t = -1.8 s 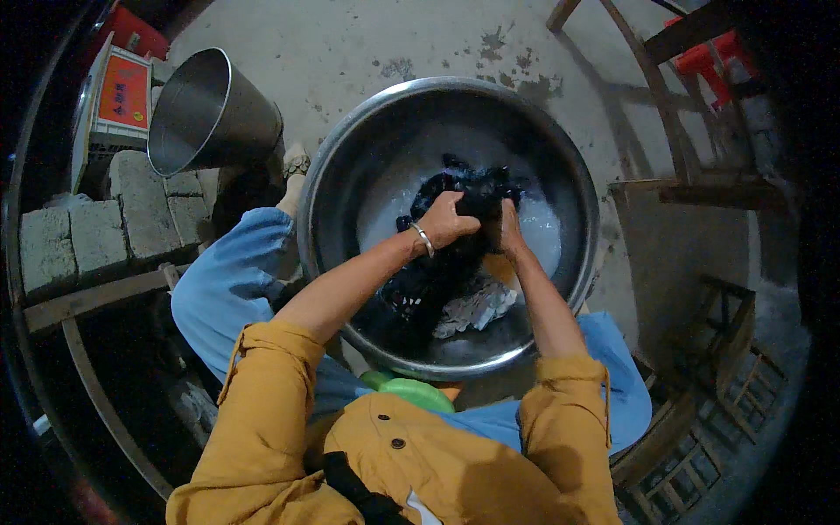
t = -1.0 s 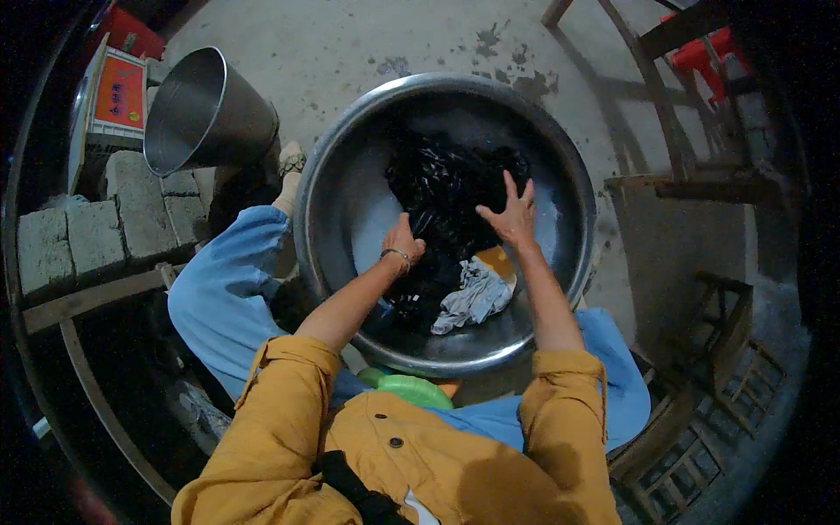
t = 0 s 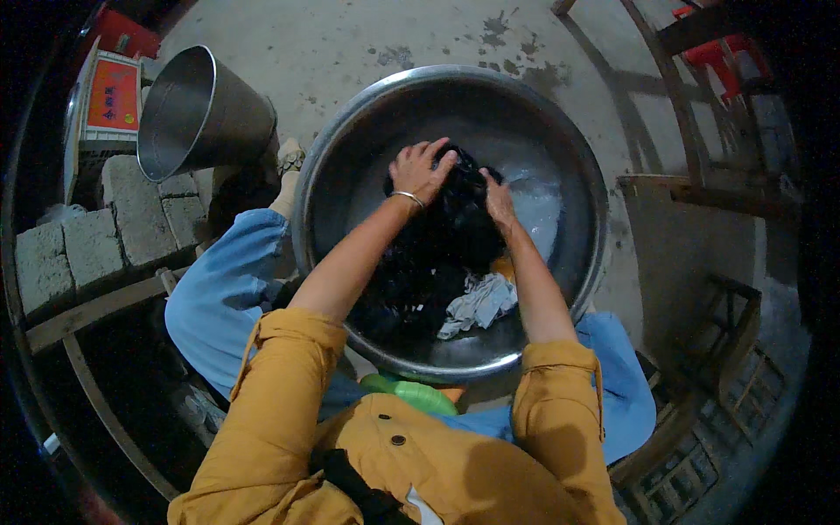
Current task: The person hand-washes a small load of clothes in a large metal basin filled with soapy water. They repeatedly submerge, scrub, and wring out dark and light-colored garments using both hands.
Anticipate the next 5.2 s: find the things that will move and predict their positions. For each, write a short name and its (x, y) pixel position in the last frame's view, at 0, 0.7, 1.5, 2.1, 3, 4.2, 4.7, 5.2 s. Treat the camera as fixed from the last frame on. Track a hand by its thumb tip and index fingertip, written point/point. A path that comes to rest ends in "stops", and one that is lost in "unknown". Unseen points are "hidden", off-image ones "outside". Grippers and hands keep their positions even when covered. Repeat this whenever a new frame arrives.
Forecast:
black garment: (453, 217) (442, 221) (428, 238) (441, 226) (425, 239) (438, 253) (460, 234) (434, 248)
left hand: (449, 170)/(443, 169) (448, 215)/(444, 214) (443, 230)/(441, 218) (448, 182)/(441, 187) (430, 258)/(425, 250) (431, 283)/(431, 259) (442, 171)/(430, 166) (448, 268)/(440, 246)
right hand: (478, 170)/(478, 174) (456, 222)/(459, 222) (461, 226)/(462, 231) (451, 184)/(459, 188) (440, 250)/(448, 245) (436, 282)/(445, 262) (478, 166)/(478, 169) (446, 277)/(458, 266)

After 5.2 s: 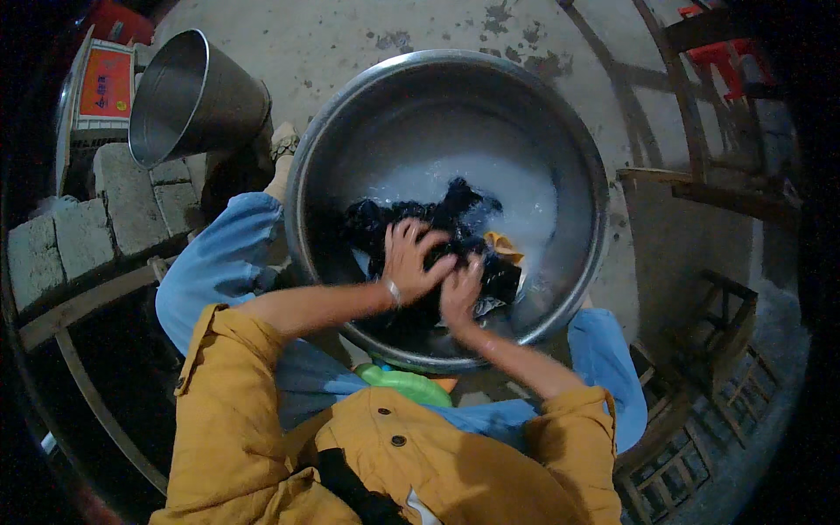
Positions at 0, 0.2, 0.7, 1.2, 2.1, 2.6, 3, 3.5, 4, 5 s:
black garment: (433, 236) (430, 246) (440, 215) (434, 237) (454, 202) (435, 260) (437, 218) (445, 194) (435, 230) (432, 233)
left hand: (447, 257)/(439, 234) (424, 282)/(419, 266) (436, 157)/(434, 157) (423, 182)/(423, 183) (452, 141)/(440, 135) (433, 274)/(428, 252) (393, 202)/(390, 203) (422, 127)/(403, 120) (428, 274)/(423, 271) (443, 257)/(429, 247)
right hand: (444, 265)/(456, 255) (420, 288)/(426, 285) (451, 167)/(459, 171) (437, 198)/(435, 191) (474, 142)/(484, 139) (440, 277)/(450, 266) (428, 214)/(437, 206) (447, 145)/(467, 132) (435, 257)/(443, 262) (435, 276)/(444, 270)

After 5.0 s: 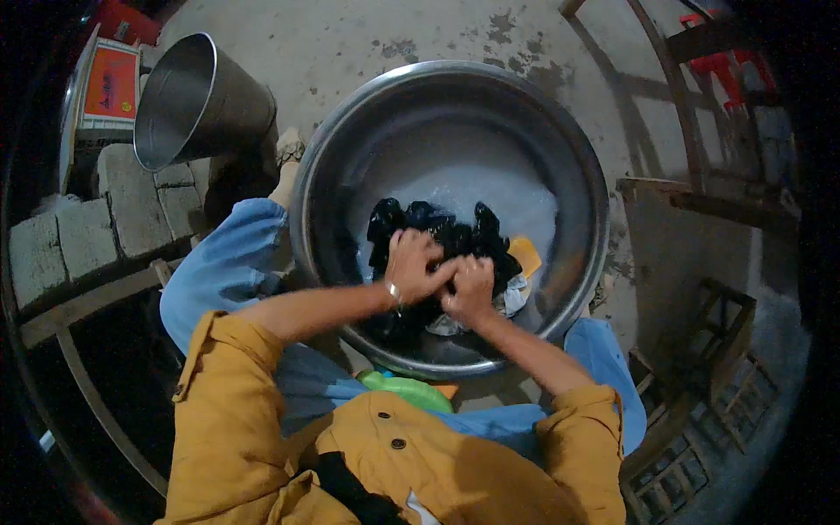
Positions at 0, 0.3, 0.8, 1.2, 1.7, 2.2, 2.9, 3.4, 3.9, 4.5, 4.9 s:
black garment: (440, 243) (451, 207) (456, 209) (464, 249) (470, 219) (456, 238) (456, 241) (459, 227) (436, 257) (466, 236) (458, 244)
left hand: (450, 267)/(437, 257) (443, 236)/(431, 240) (434, 163)/(406, 159) (454, 273)/(442, 271) (461, 226)/(448, 232) (474, 186)/(457, 175) (433, 265)/(433, 256) (467, 181)/(456, 167) (420, 308)/(426, 295) (465, 199)/(456, 183) (409, 212)/(399, 206)
right hand: (441, 285)/(451, 280) (438, 263)/(446, 260) (473, 173)/(488, 165) (455, 286)/(465, 280) (454, 247)/(459, 256) (472, 206)/(479, 204) (433, 266)/(439, 264) (486, 185)/(502, 178) (427, 294)/(434, 290) (469, 196)/(475, 192) (474, 298)/(462, 290)

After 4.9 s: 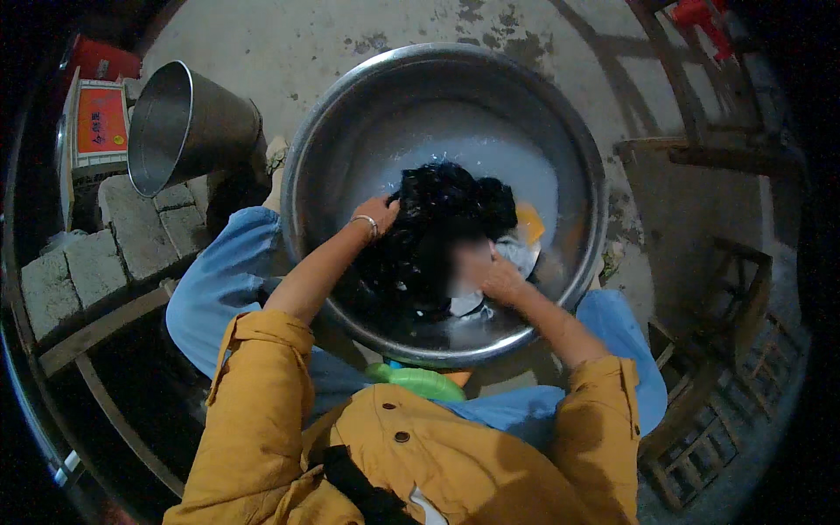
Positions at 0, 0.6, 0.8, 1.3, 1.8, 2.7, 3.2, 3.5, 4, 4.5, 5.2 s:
black garment: (440, 226) (436, 255) (431, 269) stops
grey striped garment with yellow and navy panels: (505, 260) (463, 174) (460, 185) (448, 175) (432, 166) (454, 187) (449, 209) (436, 244) (447, 209) (448, 247) (444, 214)
left hand: (397, 202)/(388, 198) (422, 237)/(412, 228) (441, 204)/(432, 184) (384, 147)/(391, 149) (393, 121)/(405, 120) (412, 135)/(411, 119) (449, 201)/(438, 192) (433, 270)/(431, 264) (447, 169)/(435, 151) (431, 262)/(428, 253) (435, 168)/(435, 154)
right hand: (474, 279)/(461, 273) (478, 177)/(490, 163) (459, 177)/(467, 169) (511, 145)/(525, 152) (500, 180)/(488, 150) (496, 151)/(510, 141) (452, 192)/(460, 186) (439, 259)/(446, 254) (453, 170)/(461, 171) (442, 252)/(444, 247) (439, 164)/(447, 155)

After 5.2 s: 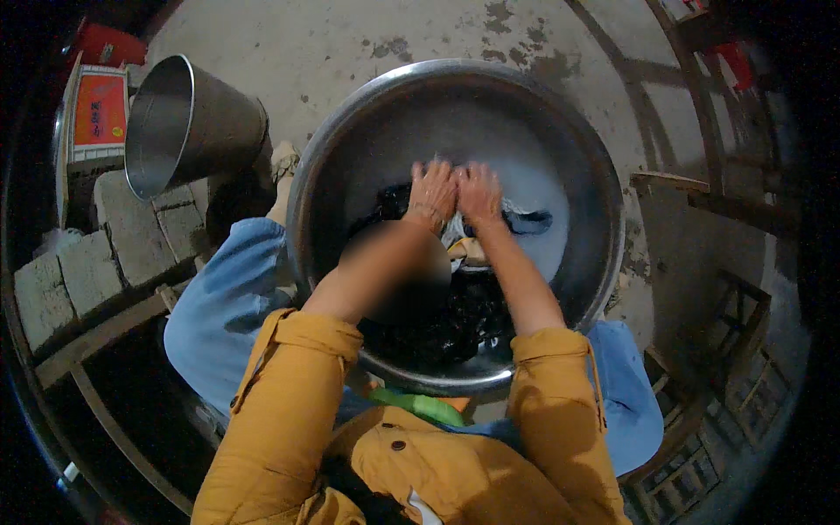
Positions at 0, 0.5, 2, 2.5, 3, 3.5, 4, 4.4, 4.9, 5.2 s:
black garment: (444, 308) (444, 308) (444, 308) (444, 308) (444, 308) (444, 308) (490, 336) (510, 327) stops
grey striped garment with yellow and navy panels: (457, 236) (433, 270) (421, 260) (430, 283) (429, 281) (445, 266) (442, 294) (456, 292) (428, 299) (428, 299)
dark garment with white markings: hidden hidden hidden hidden hidden hidden (488, 238) (478, 168) (505, 182) (515, 181)
left hand: (451, 188)/(452, 173) (442, 308)/(446, 298) (431, 257)/(425, 254) (429, 239)/(423, 225) (432, 275)/(427, 272) (445, 215)/(432, 191) (421, 268)/(405, 259) (458, 252)/(450, 210) (403, 231)/(412, 190) (480, 192)/(477, 150)
right hand: (455, 184)/(463, 174) (440, 289)/(448, 280) (429, 247)/(434, 243) (436, 252)/(443, 244) (432, 272)/(437, 269) (499, 222)/(518, 214) (492, 192)/(495, 182) (496, 204)/(522, 189) (514, 205)/(518, 191) (557, 203)/(565, 193)

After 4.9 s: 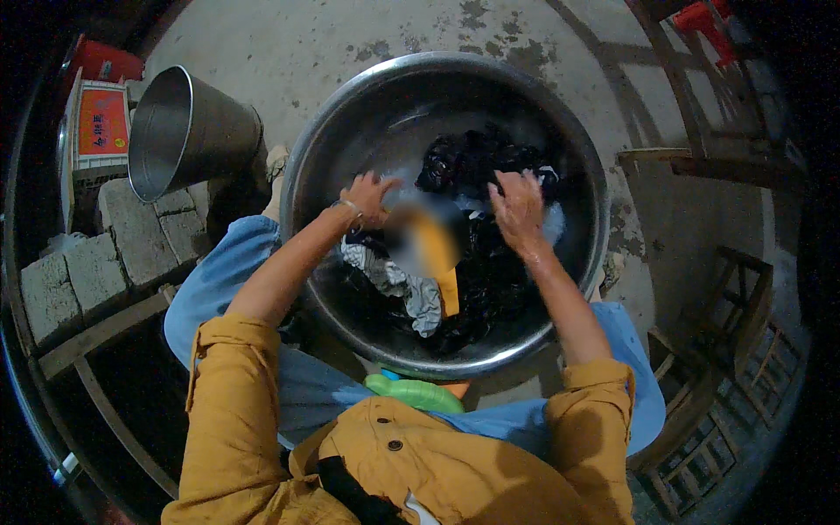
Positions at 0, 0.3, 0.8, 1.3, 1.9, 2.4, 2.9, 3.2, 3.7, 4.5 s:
dark garment with white markings: (483, 164) (485, 156) (454, 186) (460, 218) (458, 245) (455, 215) (452, 278) (459, 264) (490, 242) (443, 269)
left hand: (391, 221)/(397, 182) (456, 172)/(451, 135) (413, 228)/(424, 193) (446, 183)/(443, 177) (444, 263)/(434, 267) (442, 180)/(438, 165) (430, 289)/(431, 267) (440, 266)/(440, 249) (491, 204)/(481, 196) (422, 273)/(428, 261)
right hand: (493, 186)/(497, 172) (504, 153)/(516, 148) (486, 195)/(488, 205) (464, 169)/(467, 166) (448, 272)/(454, 267) (442, 190)/(455, 177) (443, 293)/(454, 282) (450, 270)/(457, 260) (497, 194)/(500, 196) (429, 268)/(436, 269)

